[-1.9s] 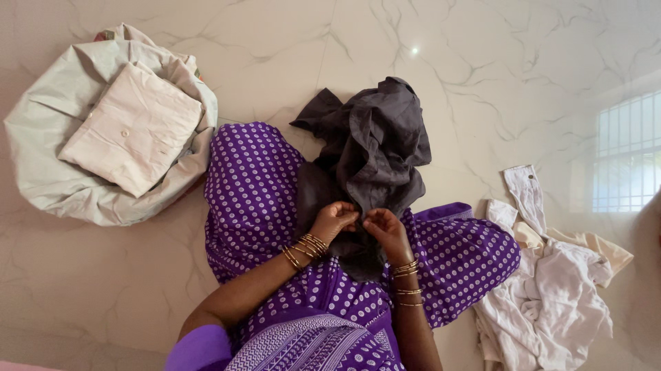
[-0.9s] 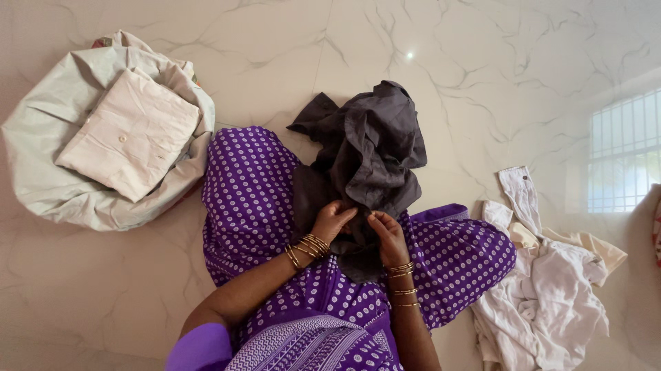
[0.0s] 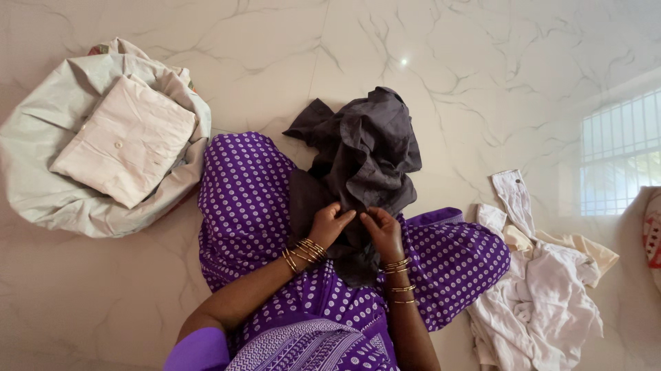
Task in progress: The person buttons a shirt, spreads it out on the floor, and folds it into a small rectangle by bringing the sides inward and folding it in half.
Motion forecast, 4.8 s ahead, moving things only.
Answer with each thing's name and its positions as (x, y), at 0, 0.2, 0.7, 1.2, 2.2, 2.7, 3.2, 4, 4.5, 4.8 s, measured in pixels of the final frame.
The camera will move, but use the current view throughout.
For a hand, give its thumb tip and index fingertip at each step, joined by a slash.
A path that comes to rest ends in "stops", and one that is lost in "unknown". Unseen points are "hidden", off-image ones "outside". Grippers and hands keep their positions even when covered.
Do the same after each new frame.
dark grey short-sleeved shirt: (357, 179) (358, 180) (357, 180) (356, 180) (356, 179) (357, 178) (354, 174) (352, 175) (375, 78) (370, 84)
left hand: (354, 212)/(339, 220) (355, 213)/(338, 221) (355, 212)/(344, 221) (354, 213)/(353, 216) (359, 227)/(352, 223) (360, 219)/(340, 222) (356, 206)/(347, 187) (338, 119)/(313, 105) outside (301, 98)/(277, 83)
right hand: (364, 217)/(367, 210) (366, 213)/(369, 209) (362, 216)/(367, 210) (362, 218)/(364, 211) (367, 206)/(381, 199) (377, 200)/(375, 197) (354, 142)/(387, 115) (384, 114)/(411, 100) (510, 10)/outside (423, 144)/(448, 130)

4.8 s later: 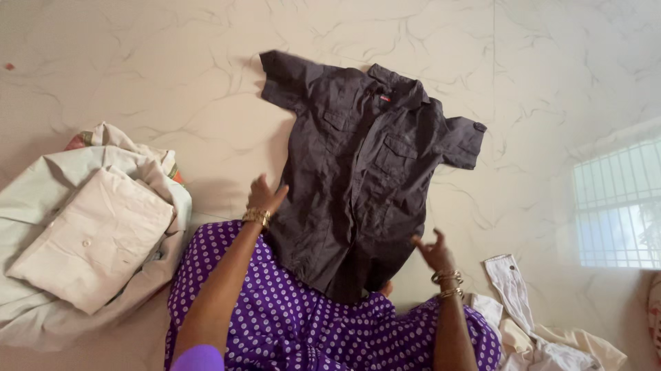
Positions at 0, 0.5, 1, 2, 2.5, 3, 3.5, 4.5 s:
dark grey short-sleeved shirt: (358, 173) (355, 176) (356, 176) (354, 223) (355, 222) (354, 224) (353, 226) (360, 226)
left hand: (287, 188)/(262, 173) (286, 218)/(270, 206) (303, 245)/(288, 218) (351, 323)/(350, 303) (350, 300)/(345, 300) (347, 299)/(344, 299) (315, 345)/(308, 343) outside
right hand: (416, 235)/(441, 220) (433, 255)/(447, 244) (398, 262)/(410, 244) (357, 271)/(359, 267) (350, 264)/(366, 257) (351, 259)/(364, 260) (363, 264)/(367, 261) (364, 261)/(369, 257)

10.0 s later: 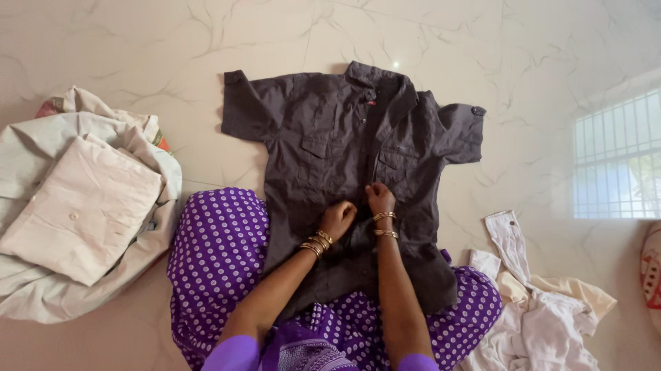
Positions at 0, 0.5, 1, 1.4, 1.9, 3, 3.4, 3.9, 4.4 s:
dark grey short-sleeved shirt: (354, 185) (352, 185) (352, 186) (352, 186) (353, 185) (352, 184) (353, 194) (353, 206) (353, 214)
left hand: (355, 210)/(353, 209) (358, 185)/(356, 184) (357, 185)/(357, 186) (356, 184)/(356, 183) (357, 185)/(354, 183) (354, 191)/(352, 182) (321, 203)/(318, 193) (325, 228)/(322, 214) (334, 236)/(325, 234)
right hand: (367, 183)/(373, 182) (366, 186)/(367, 184) (361, 189)/(368, 188) (364, 188)/(366, 186) (361, 189)/(365, 186) (364, 186)/(371, 183) (392, 208)/(401, 200) (398, 238)/(401, 222) (392, 236)/(393, 232)

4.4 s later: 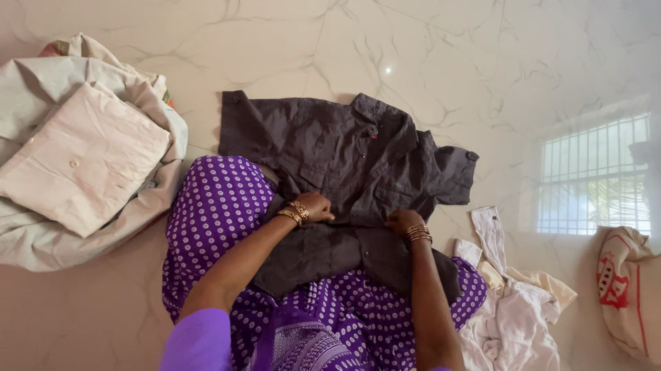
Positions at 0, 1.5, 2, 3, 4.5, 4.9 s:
left hand: (331, 216)/(323, 213) (355, 182)/(356, 181) (357, 182)/(354, 184) (347, 167)/(345, 166) (357, 156)/(356, 156) (361, 160)/(357, 157)
right hand: (384, 221)/(386, 218) (360, 187)/(364, 185) (358, 189)/(362, 187) (372, 170)/(372, 172) (364, 161)/(363, 159) (360, 162)/(361, 162)

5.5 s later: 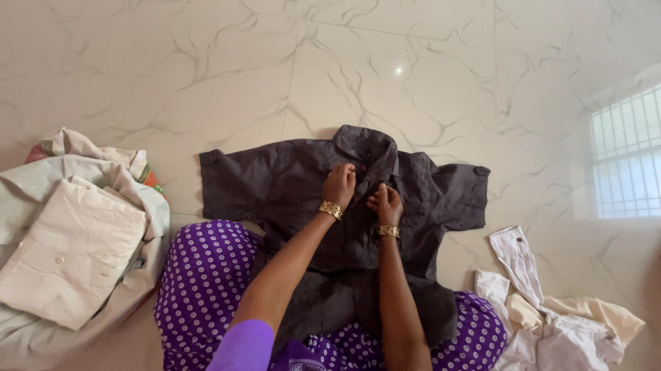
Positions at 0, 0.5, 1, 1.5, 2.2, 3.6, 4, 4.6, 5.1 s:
dark grey short-sleeved shirt: (350, 229) (351, 229) (347, 246) (347, 271) (354, 276) (347, 272) (342, 266) (345, 260) (349, 263)
left hand: (354, 172)/(352, 167) (354, 149)/(352, 149) (363, 184)/(360, 182) (358, 223)/(353, 219) (366, 239)/(361, 237) (363, 252)/(359, 250) (355, 247)/(352, 241) (352, 241)/(350, 238) (343, 256)/(341, 250)
right hand: (379, 186)/(378, 187) (384, 181)/(387, 181) (387, 202)/(389, 200) (381, 237)/(378, 232) (379, 247)/(379, 242) (369, 252)/(369, 246) (359, 256)/(362, 251) (356, 252)/(363, 251) (390, 238)/(393, 228)

